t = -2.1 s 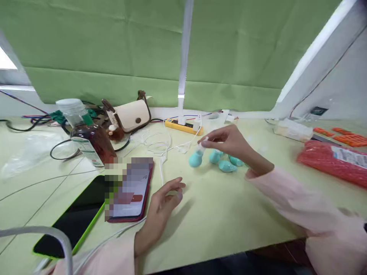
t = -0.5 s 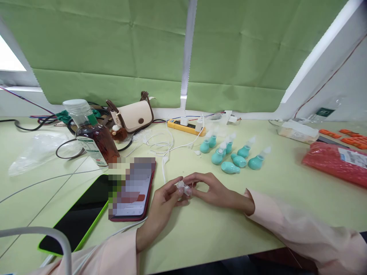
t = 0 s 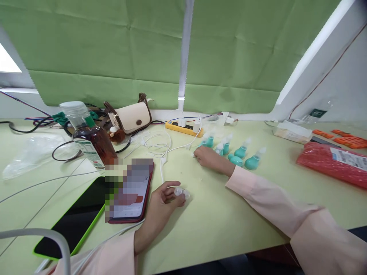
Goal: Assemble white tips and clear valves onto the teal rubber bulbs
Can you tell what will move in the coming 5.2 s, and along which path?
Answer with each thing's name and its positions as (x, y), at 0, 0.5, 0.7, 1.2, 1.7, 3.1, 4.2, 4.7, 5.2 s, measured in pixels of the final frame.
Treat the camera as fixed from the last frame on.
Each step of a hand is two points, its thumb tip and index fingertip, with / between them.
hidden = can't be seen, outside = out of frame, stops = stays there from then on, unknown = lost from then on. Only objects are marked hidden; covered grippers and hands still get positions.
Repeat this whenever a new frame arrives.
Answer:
small white cap: (192, 170) (189, 192) (190, 193) (190, 192) (189, 192) hidden hidden hidden hidden
left hand: (187, 194)/(181, 185) (189, 200)/(184, 188) (191, 200)/(186, 190) (192, 199)/(189, 188) (192, 200)/(189, 190) (190, 200)/(187, 190) (184, 191)/(178, 186) (190, 199)/(186, 186) (189, 200)/(185, 189)
right hand: (200, 157)/(196, 159) (194, 195)/(191, 192) (194, 197)/(190, 193) (192, 194)/(187, 192) (192, 194)/(189, 194) (190, 203)/(187, 194) (183, 155)/(179, 148) (193, 147)/(187, 145) (185, 148)/(185, 144)

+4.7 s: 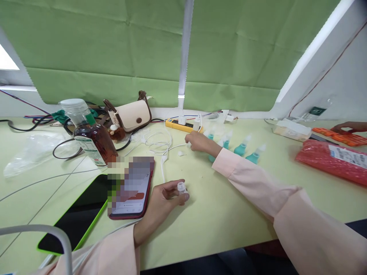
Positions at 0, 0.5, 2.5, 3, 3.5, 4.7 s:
teal rubber bulb: (227, 165) (227, 165) (227, 165) (228, 167) (236, 171) (209, 177)
clear plastic valve: (182, 189) (182, 188) (180, 187) (192, 199) (177, 182) (185, 191)
left hand: (191, 195)/(187, 183) (190, 196)/(186, 186) (188, 194)/(183, 182) (195, 208)/(196, 194) (185, 191)/(180, 178) (190, 198)/(189, 185)
right hand: (193, 145)/(187, 143) (185, 146)/(185, 142) (227, 159)/(218, 155) (227, 171)/(217, 168) (215, 167)/(218, 176) (203, 169)/(204, 171)

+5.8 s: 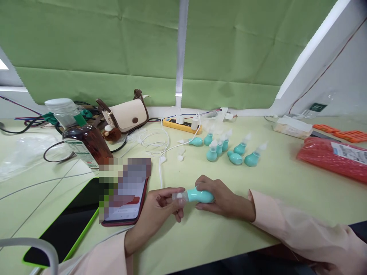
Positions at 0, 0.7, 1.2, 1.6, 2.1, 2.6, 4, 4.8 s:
teal rubber bulb: (201, 196) (204, 204) (199, 199) (198, 202) (201, 209) (199, 205) (194, 211) (180, 203)
clear plastic valve: (180, 197) (180, 201) (180, 202) (180, 202) (179, 204) (177, 201) (173, 208) (168, 190)
left hand: (187, 199)/(187, 193) (185, 202)/(176, 214) unknown
right hand: (196, 206)/(195, 193) (199, 217)/(199, 199) (195, 199)/(196, 195) (194, 187)/(194, 203) (193, 216)/(189, 202) (184, 214)/(192, 202) (179, 226)/(183, 199) (188, 169)/(182, 158)

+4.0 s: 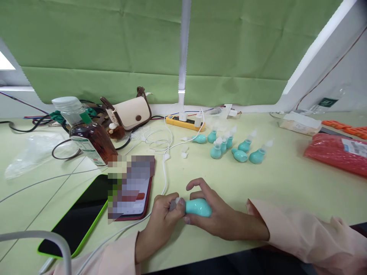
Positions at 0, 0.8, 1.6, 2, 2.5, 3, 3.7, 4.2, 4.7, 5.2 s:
teal rubber bulb: (198, 207) (185, 199) (175, 207) (176, 208) (177, 211) (182, 191) (197, 148) stops
clear plastic valve: (178, 204) (172, 187) (188, 201) (189, 204) (188, 206) (194, 179) (197, 153) (198, 141) stops
white cone tip: (184, 155) (184, 155) (198, 190) (199, 199) (197, 201) (202, 171) (200, 146) (199, 135) stops
left hand: (183, 198)/(171, 214) (182, 186)/(177, 187) (187, 209)/(190, 205) (189, 211)/(194, 210) (191, 211)/(195, 216) (189, 205)/(185, 178) (182, 194)/(190, 190) (181, 193)/(188, 194) (184, 199)/(192, 202) (185, 198)/(192, 201)
right hand: (184, 221)/(187, 195) (191, 166)/(186, 155) (202, 198)/(196, 189) (206, 207)/(195, 201) (203, 210)/(193, 204) (202, 178)/(197, 174) (192, 138)/(192, 133) (171, 158)/(168, 160) (177, 159)/(172, 158) (185, 156)/(179, 159)

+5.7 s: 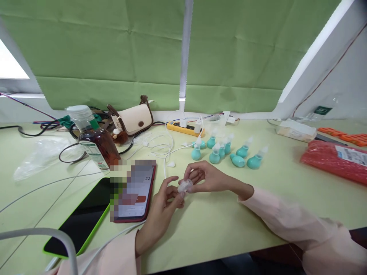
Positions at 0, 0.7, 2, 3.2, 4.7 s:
clear plastic valve: (185, 186) (182, 191) (185, 195) stops
left hand: (183, 192)/(180, 181) (183, 196)/(182, 188) (191, 197)/(185, 192) stops
right hand: (188, 192)/(185, 184) (206, 181)/(201, 180) (191, 196)/(188, 193) (191, 195)/(188, 194) (191, 198)/(186, 193)

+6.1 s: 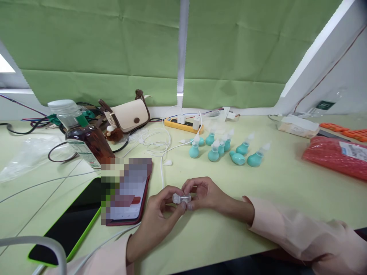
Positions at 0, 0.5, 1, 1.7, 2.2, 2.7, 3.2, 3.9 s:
teal rubber bulb: (237, 158) (237, 158) (237, 158) (237, 158) (237, 158) (237, 158) (236, 159) (196, 203)
clear plastic valve: (181, 199) (182, 199) (181, 199) (179, 196) (175, 203) (179, 197) (181, 198) (178, 205)
left hand: (187, 204)/(185, 198) (185, 202)/(184, 197) (185, 202)/(182, 197) (186, 201)/(184, 191) (183, 205)/(182, 203) (188, 203)/(184, 194) (189, 205)/(184, 201) (176, 193)/(170, 216)
right hand: (189, 210)/(186, 197) (189, 204)/(186, 196) (187, 205)/(184, 195) (187, 206)/(184, 190) (175, 184)/(168, 175) (229, 161)/(227, 159) (239, 165)/(233, 160) (210, 210)/(196, 197)

